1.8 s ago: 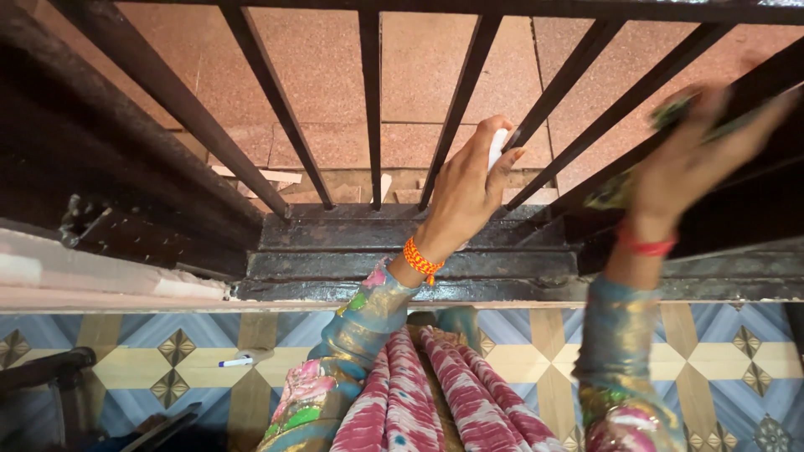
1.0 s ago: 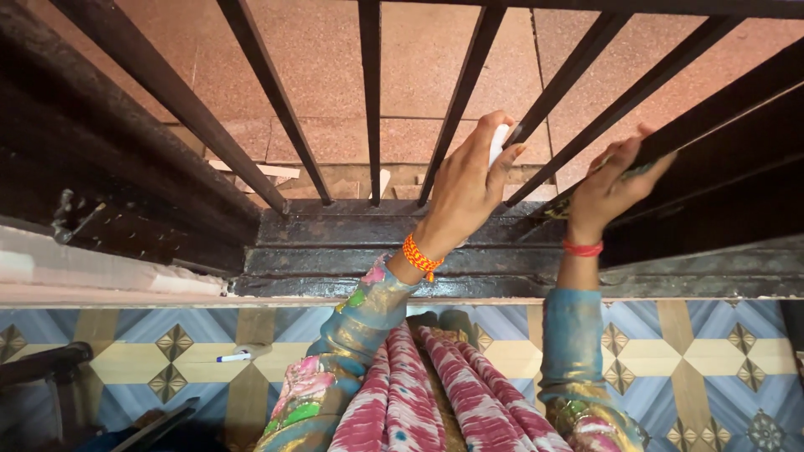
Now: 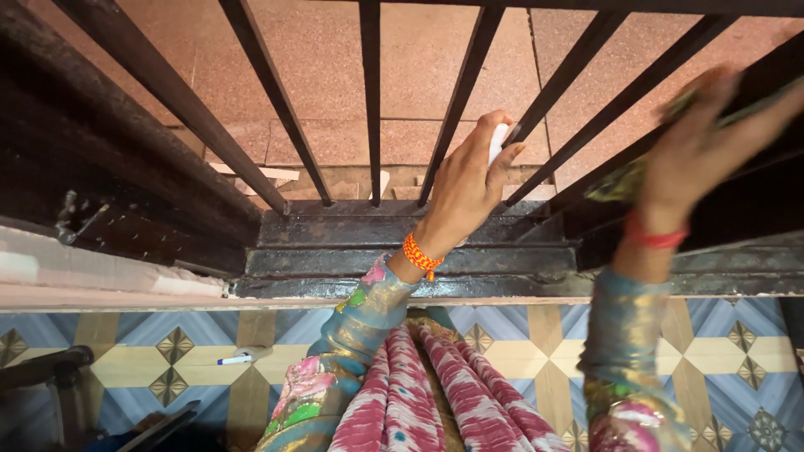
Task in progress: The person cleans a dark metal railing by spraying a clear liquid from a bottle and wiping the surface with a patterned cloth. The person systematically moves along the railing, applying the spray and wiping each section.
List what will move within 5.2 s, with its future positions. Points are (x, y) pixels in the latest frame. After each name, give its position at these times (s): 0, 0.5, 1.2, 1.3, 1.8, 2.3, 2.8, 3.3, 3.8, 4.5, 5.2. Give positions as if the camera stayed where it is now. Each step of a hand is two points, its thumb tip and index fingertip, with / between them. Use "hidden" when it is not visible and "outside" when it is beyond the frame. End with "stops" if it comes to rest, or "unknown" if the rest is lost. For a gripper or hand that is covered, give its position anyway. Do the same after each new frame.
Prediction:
green and black patterned cloth: (632, 176) (605, 185) (525, 226) (524, 227) (658, 161) (568, 210) (530, 231) (656, 134) (648, 176) (557, 219) (540, 238)
left hand: (516, 146)/(507, 115) (518, 148)/(505, 116) (521, 148)/(509, 117) (521, 148)/(509, 115) (522, 148)/(511, 115) (525, 148)/(515, 117) (528, 150)/(514, 121) (526, 154)/(516, 121) (523, 153)/(504, 122) (523, 155)/(501, 136) (520, 157)/(505, 144)
right hand: (721, 88)/(801, 80) (722, 88)/(744, 59) (568, 177)/(579, 171) (578, 173)/(598, 162) (779, 54)/outside (645, 141)/(660, 123) (565, 186)/(566, 182) (704, 104)/(746, 85) (783, 70)/outside (625, 154)/(629, 145) (579, 177)/(580, 170)

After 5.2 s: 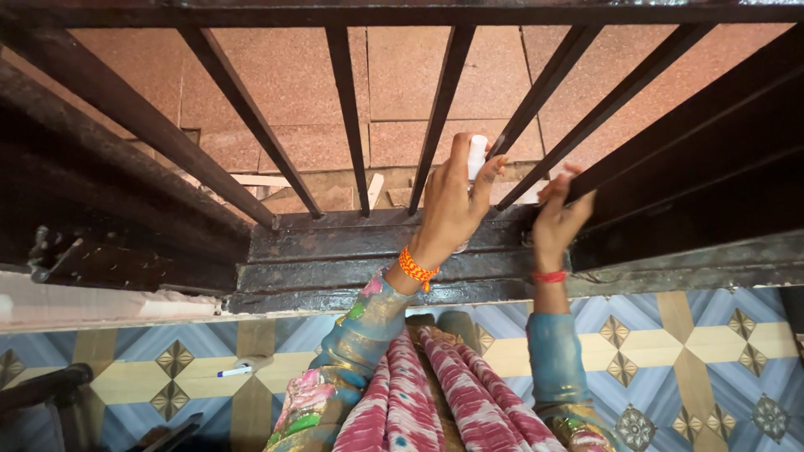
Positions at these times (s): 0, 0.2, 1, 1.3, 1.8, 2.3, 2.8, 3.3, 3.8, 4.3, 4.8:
green and black patterned cloth: (529, 236) (581, 206) (592, 190) (585, 163) (534, 190) (598, 185) (745, 70) (618, 161) (553, 204) (724, 99) (661, 135)
right hand: (564, 174)/(565, 166) (655, 118)/(665, 98) (690, 87)/(701, 59) (628, 129)/(635, 114) (543, 182)/(550, 178) (640, 162)/(665, 128) (727, 81)/(793, 51) (607, 156)/(625, 139) (549, 191)/(551, 181) (707, 91)/(782, 72) (647, 121)/(687, 103)

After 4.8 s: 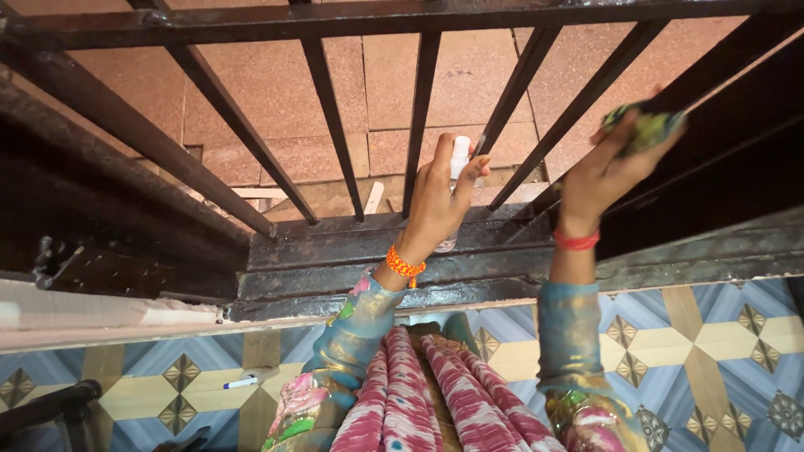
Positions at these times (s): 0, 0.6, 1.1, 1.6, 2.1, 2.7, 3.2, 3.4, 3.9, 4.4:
green and black patterned cloth: (644, 128) (550, 199) (544, 204) (652, 128) (709, 76) (547, 200) (572, 188) (535, 204) (535, 211) (664, 108)
right hand: (630, 115)/(667, 96) (539, 188)/(543, 178) (537, 195)/(542, 183) (643, 113)/(658, 92) (689, 86)/(756, 54) (536, 196)/(551, 179) (616, 175)/(625, 142) (564, 188)/(559, 171) (572, 187)/(553, 189) (660, 108)/(712, 76)

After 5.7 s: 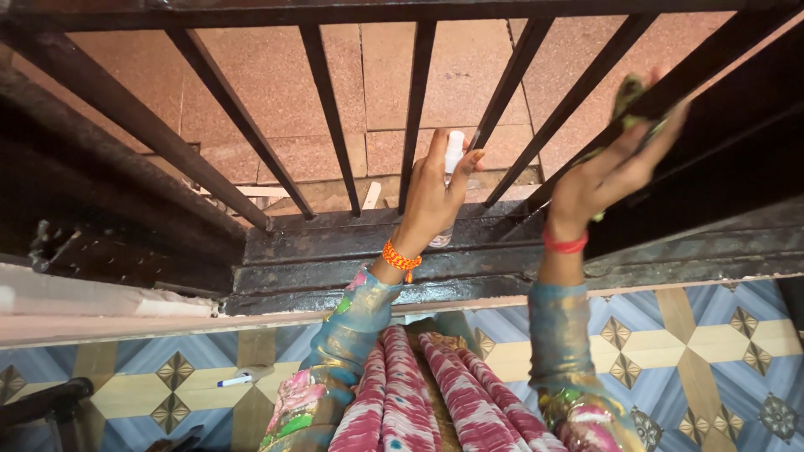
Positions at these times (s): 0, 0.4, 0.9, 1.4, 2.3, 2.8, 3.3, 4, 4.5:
green and black patterned cloth: (631, 113) (534, 193) (559, 181) (700, 66) (520, 205) (502, 235) (518, 209) (607, 86) (524, 153)
right hand: (644, 130)/(685, 91) (537, 195)/(540, 177) (595, 161)/(591, 131) (754, 55)/outside (528, 204)/(549, 184) (523, 216)/(537, 198) (539, 211)/(555, 173) (663, 52)/(667, 11) (554, 123)/(534, 99)

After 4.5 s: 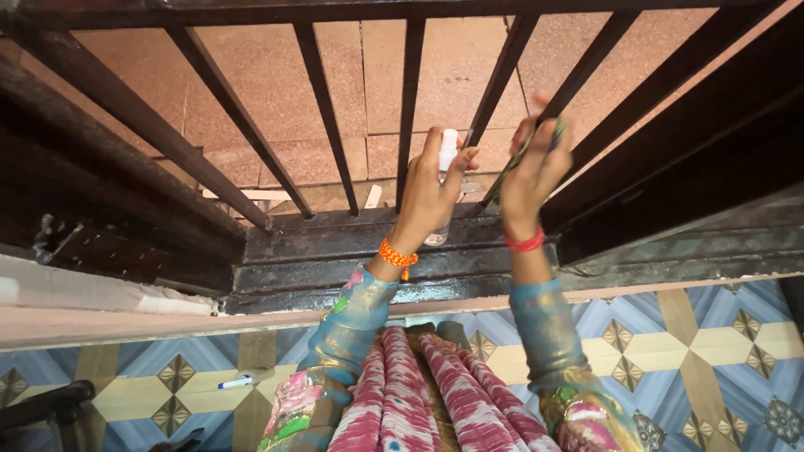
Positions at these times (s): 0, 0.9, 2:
clear spray bottle with white nozzle: (443, 172) (444, 173) (415, 228)
green and black patterned cloth: (521, 153) (489, 192) (527, 149)
left hand: (469, 149)/(459, 143) (473, 151)/(458, 142) (437, 218)/(432, 204)
right hand: (551, 123)/(531, 100) (498, 185)/(493, 167) (559, 114)/(549, 81)

